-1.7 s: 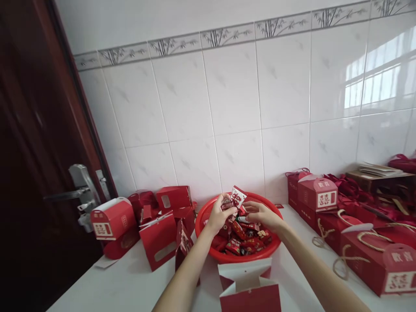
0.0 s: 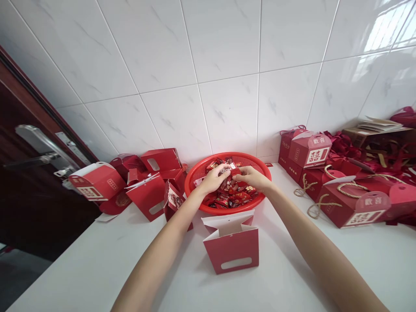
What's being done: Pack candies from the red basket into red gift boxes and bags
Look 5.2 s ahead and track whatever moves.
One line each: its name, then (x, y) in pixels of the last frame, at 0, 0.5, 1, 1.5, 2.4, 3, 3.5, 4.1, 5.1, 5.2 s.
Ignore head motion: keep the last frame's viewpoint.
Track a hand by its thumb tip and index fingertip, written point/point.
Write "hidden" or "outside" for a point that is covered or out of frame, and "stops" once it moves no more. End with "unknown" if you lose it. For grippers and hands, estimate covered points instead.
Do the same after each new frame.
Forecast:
handful of red wrapped candies: (231, 170) (244, 165) (243, 164) (236, 173) (252, 161) (251, 161) (249, 162) (242, 168) (245, 166) (244, 165)
left hand: (230, 171)/(233, 168) (226, 162)/(230, 169) (231, 170)/(229, 166) (231, 174)/(232, 172) (231, 207)/(235, 198) (229, 205)/(231, 204) (238, 180)/(234, 180) (238, 175)/(231, 173) (230, 196)/(232, 200) (228, 197)/(231, 199)
right hand: (230, 179)/(231, 178) (237, 164)/(239, 164) (238, 164)/(238, 162) (230, 177)/(230, 174) (247, 161)/(249, 159) (246, 161)/(249, 160) (245, 162)/(247, 161) (238, 167)/(239, 166) (240, 165)/(242, 164) (240, 165)/(242, 165)

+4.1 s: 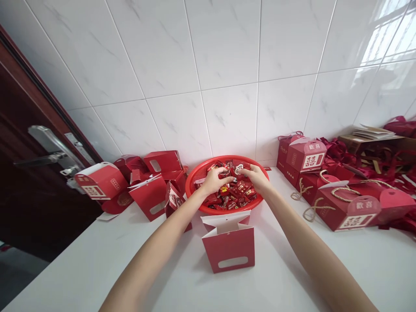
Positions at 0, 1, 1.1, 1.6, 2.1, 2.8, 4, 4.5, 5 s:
red gift bag with oval window: (229, 244) (229, 244) (229, 244) (229, 244) (229, 244) (229, 244) (232, 236) stops
handful of red wrapped candies: (240, 170) (243, 168) (243, 167) (243, 167) (242, 166) (239, 168) (230, 200) (228, 212) (230, 209)
left hand: (236, 176)/(230, 175) (229, 197)/(231, 201) (226, 198)/(229, 200) (224, 203)/(224, 201) (228, 172)/(223, 176) (222, 179)/(225, 173) (220, 218)/(231, 212) (223, 231)/(227, 217) (221, 231)/(228, 217)
right hand: (237, 169)/(238, 168) (239, 167)/(241, 167) (239, 167)/(241, 167) (239, 167)/(240, 167) (238, 165)/(240, 164) (235, 171)/(234, 169) (231, 205)/(233, 208) (224, 209)/(227, 215) (228, 212)/(220, 208)

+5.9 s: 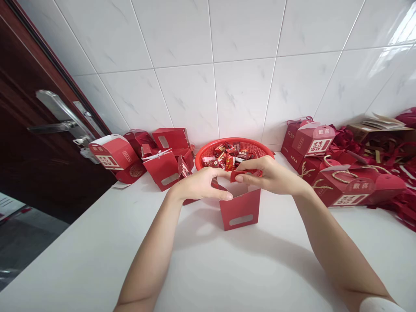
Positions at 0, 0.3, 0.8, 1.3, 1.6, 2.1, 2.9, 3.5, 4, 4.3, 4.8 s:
red gift bag with oval window: (239, 205) (239, 205) (240, 204) (238, 198) (237, 185) (243, 178) (248, 185) outside (404, 203) (393, 202) (393, 202)
red gift bag with wedding couple picture: (184, 169) (184, 169) (184, 169) (184, 169) (184, 169) (184, 169) (184, 169) (184, 169) (184, 169) (184, 169) (186, 194)
handful of red wrapped candies: (242, 176) (239, 176) (239, 197) (239, 215) (240, 203) (246, 197) (250, 204) (398, 220) hidden hidden hidden
left hand: (233, 197)/(237, 184) (233, 198)/(238, 184) (233, 198)/(241, 181) (229, 184)/(239, 179) (224, 169)/(229, 162) (226, 158)/(220, 137) (228, 162)/(226, 156) (222, 161)/(224, 153) (185, 149)/(186, 144) (189, 161)/(182, 153) (179, 170)/(185, 164)
right hand: (237, 178)/(241, 185) (239, 176)/(245, 177) (242, 179)/(239, 183) (250, 166)/(246, 162) (248, 164)/(242, 159) (256, 151)/(257, 156) (258, 148)/(260, 160) outside unknown

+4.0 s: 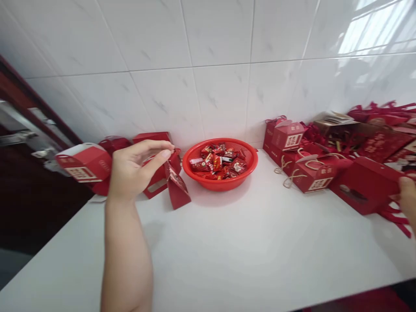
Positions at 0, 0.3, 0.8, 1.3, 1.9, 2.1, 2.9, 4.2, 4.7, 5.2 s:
red gift bag with wedding couple picture: (177, 188) (177, 188) (174, 198) (227, 208) stops
white and red patterned candy packet bunch: hidden hidden hidden hidden (219, 156) (223, 152) (241, 144) (241, 146) (231, 155) (236, 151)
left hand: (170, 152)/(171, 148) (174, 165)/(167, 158) (165, 175)/(171, 168) (219, 187)/(227, 179) (218, 150)/(214, 146) (223, 147)/(222, 152) (226, 170)/(234, 167) (224, 147)/(221, 143) (220, 151)/(223, 146) (222, 176)/(228, 175)

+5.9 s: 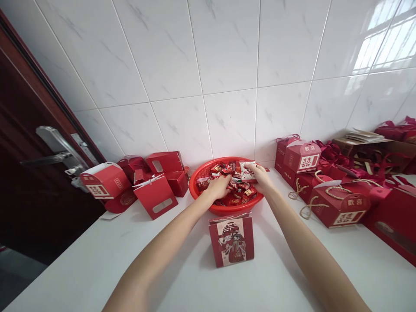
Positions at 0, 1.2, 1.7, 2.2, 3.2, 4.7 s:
red gift bag with wedding couple picture: (232, 240) (232, 240) (237, 235) (237, 236) (237, 238) (235, 230)
white and red patterned candy packet bunch: (248, 171) (249, 167) (242, 197) (235, 200) (236, 209) hidden
left hand: (229, 195)/(231, 187) (219, 237)/(224, 238) (231, 218)/(232, 207) (232, 227)/(235, 206) (233, 231)/(238, 205) (229, 210)/(234, 191)
right hand: (242, 165)/(244, 167) (242, 162)/(243, 162) (235, 197)/(239, 200) (226, 200)/(237, 200) (230, 221)/(231, 216) (241, 193)/(246, 193)

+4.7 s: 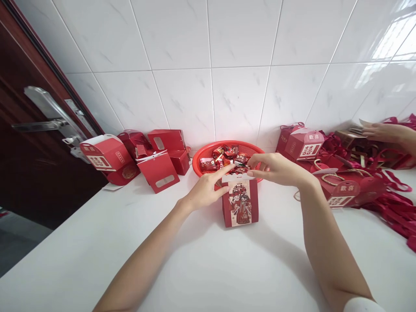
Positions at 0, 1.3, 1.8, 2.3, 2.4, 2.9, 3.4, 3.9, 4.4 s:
red gift bag with wedding couple picture: (240, 201) (329, 203) (393, 212) (374, 211) (370, 210) stops
red gift bag with oval window: (158, 172) (158, 172) (158, 172) (158, 172) (158, 172) (162, 172) (181, 186) (228, 215) (228, 215)
left hand: (232, 186)/(237, 170) (237, 187)/(235, 180) (236, 190)/(235, 185) (234, 194)/(236, 189) (232, 191)/(235, 186) (151, 158)/(152, 155) (175, 155)/(175, 151) (226, 171)/(231, 172) (230, 189)/(238, 176)
right hand: (246, 171)/(250, 172) (368, 200)/(369, 205) outside unknown

